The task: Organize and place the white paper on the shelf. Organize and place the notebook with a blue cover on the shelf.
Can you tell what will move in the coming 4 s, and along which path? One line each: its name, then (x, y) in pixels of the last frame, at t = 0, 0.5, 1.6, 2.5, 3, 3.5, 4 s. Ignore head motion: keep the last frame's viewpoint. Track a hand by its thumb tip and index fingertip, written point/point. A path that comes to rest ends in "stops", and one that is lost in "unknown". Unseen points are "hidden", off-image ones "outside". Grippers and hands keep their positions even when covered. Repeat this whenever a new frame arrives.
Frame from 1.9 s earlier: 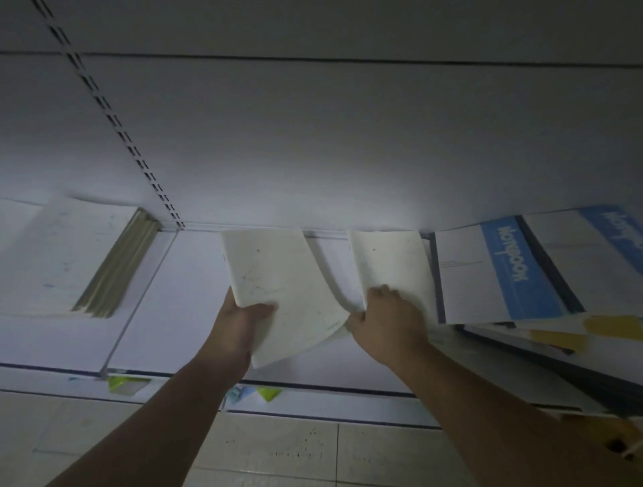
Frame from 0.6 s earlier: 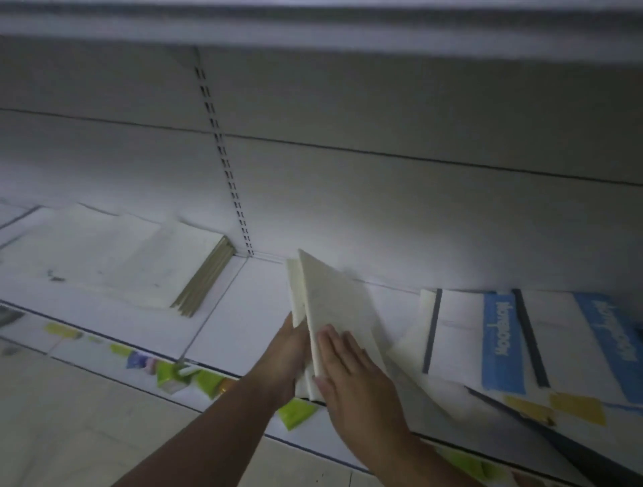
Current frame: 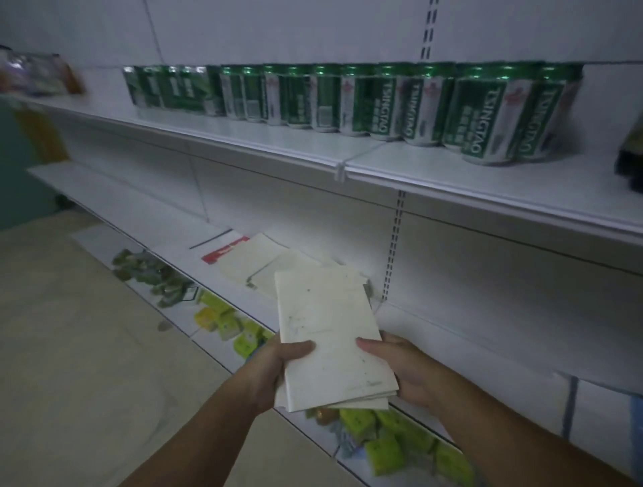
white paper stack: (330, 336) (199, 305) (225, 258) (262, 260) stops
left hand: (316, 353)/(322, 338) (181, 301)/(194, 294) (205, 242)/(209, 248) (235, 224)/(242, 219) (256, 225)/(283, 213) (373, 310)/(414, 286) (572, 387)/(571, 364)
right hand: (357, 345)/(347, 340) (225, 312)/(228, 302) (229, 265)/(230, 265) (247, 246)/(262, 233) (269, 271)/(301, 249) (394, 415)/(451, 369) outside

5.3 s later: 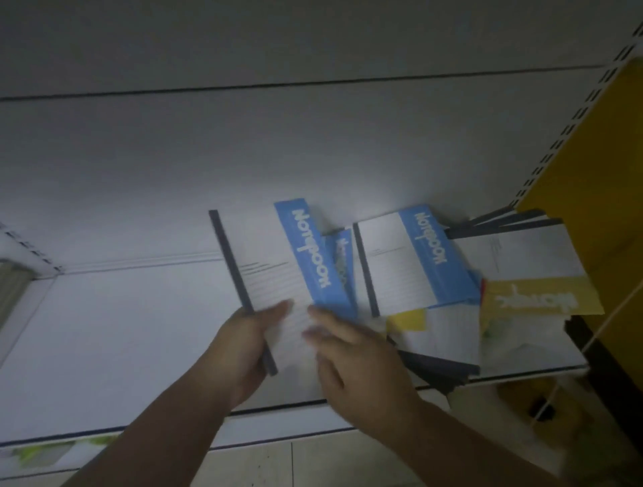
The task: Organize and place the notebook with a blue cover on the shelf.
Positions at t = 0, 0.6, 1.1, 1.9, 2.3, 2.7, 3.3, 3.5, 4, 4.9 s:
blue notebook: (284, 281) (214, 322) (265, 314) (177, 347) (54, 390) outside outside outside outside outside
blue notebook: (340, 261) (305, 274) (331, 269) (235, 238) hidden hidden hidden hidden hidden hidden
left hand: (295, 309)/(309, 299) (180, 338)/(192, 328) (249, 325)/(251, 308) (128, 371)/(125, 348) outside unknown
right hand: (320, 348)/(303, 333) (308, 305)/(301, 287) (317, 336)/(296, 318) (263, 296)/(247, 273) outside outside outside outside outside outside

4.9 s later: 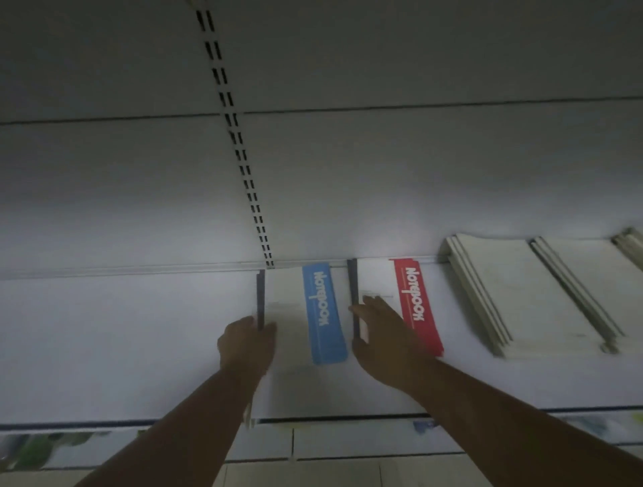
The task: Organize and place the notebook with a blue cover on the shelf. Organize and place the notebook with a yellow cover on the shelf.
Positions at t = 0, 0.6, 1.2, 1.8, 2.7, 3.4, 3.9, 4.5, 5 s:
left hand: (271, 320)/(260, 321) outside unknown
right hand: (353, 332)/(351, 297) outside unknown

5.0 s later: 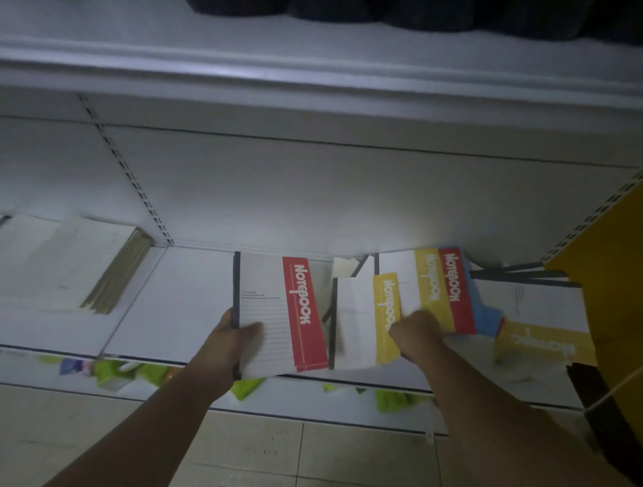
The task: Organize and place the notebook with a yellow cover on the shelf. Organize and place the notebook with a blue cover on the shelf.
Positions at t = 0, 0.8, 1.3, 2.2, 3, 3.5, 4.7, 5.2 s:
yellow notebook: (367, 319) outside outside outside outside stops
yellow notebook: (417, 283) (417, 283) (417, 283) (417, 283) (417, 283) (417, 283) (417, 283) (396, 289)
left hand: (270, 329)/(270, 309) outside outside outside outside outside (315, 297)/(332, 262) (337, 326)/(334, 305)
right hand: (396, 331)/(398, 334) outside outside outside outside outside (383, 418)/(405, 371) (401, 311)/(432, 298)

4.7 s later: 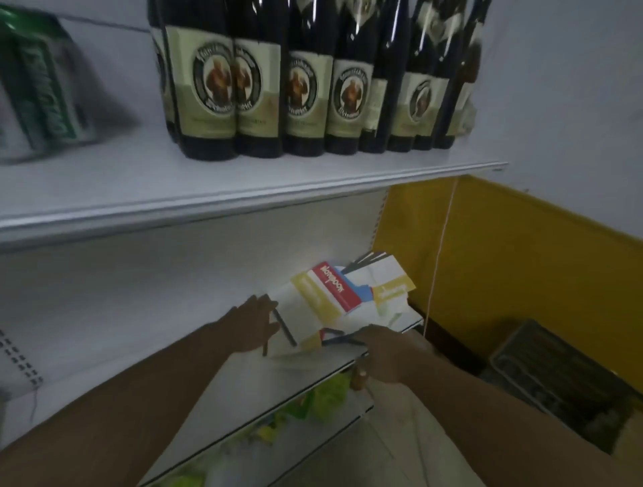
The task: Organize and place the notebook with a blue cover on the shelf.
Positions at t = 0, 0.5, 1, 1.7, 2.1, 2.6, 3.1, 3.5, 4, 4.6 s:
yellow notebook: (304, 306) (303, 307) (301, 312) (254, 340) (249, 342) hidden hidden hidden hidden hidden
red notebook: (332, 288) (332, 288) (332, 288) (321, 297) (323, 289) (273, 320) (236, 353) (235, 352) hidden hidden
yellow notebook: (278, 327) (278, 327) (278, 327) (278, 327) (278, 327) (278, 327) (285, 326) (291, 322) (188, 393) outside
left hand: (279, 319)/(273, 294) (291, 341)/(279, 331) (280, 354)/(276, 347) (260, 350)/(253, 336) (258, 346)/(254, 331) (282, 311)/(275, 308) (245, 357)/(233, 346) (241, 352)/(227, 349) (213, 389)/(186, 393) unknown
right hand: (357, 357)/(351, 330) (320, 311)/(332, 295) (326, 314)/(326, 308) (330, 306)/(346, 284) (342, 289)/(349, 281) (304, 312)/(299, 313) (304, 346)/(309, 363) (323, 316)/(318, 315) (252, 372)/(259, 383) outside

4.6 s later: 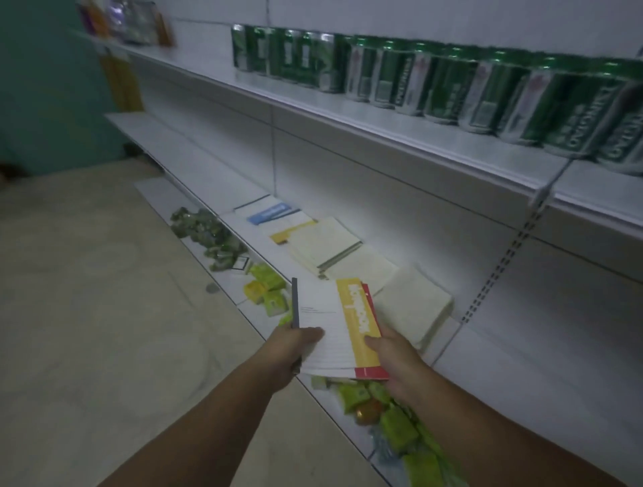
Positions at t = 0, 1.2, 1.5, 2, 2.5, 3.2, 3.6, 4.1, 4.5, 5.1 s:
yellow notebook: (337, 326) (184, 144) (193, 142) (219, 154) (223, 152) hidden hidden hidden hidden hidden
left hand: (330, 335)/(324, 329) (199, 189)/(207, 187) (215, 191)/(222, 194) (228, 215)/(245, 204) (233, 209)/(250, 198) (270, 190)/(297, 187) (312, 274)/(357, 270) (564, 442)/(621, 444) outside outside
right hand: (363, 338)/(355, 324) (223, 198)/(234, 197) (231, 207)/(231, 201) (249, 214)/(259, 215) (244, 213)/(260, 206) (253, 225)/(284, 221) (261, 353)/(315, 357) outside outside outside

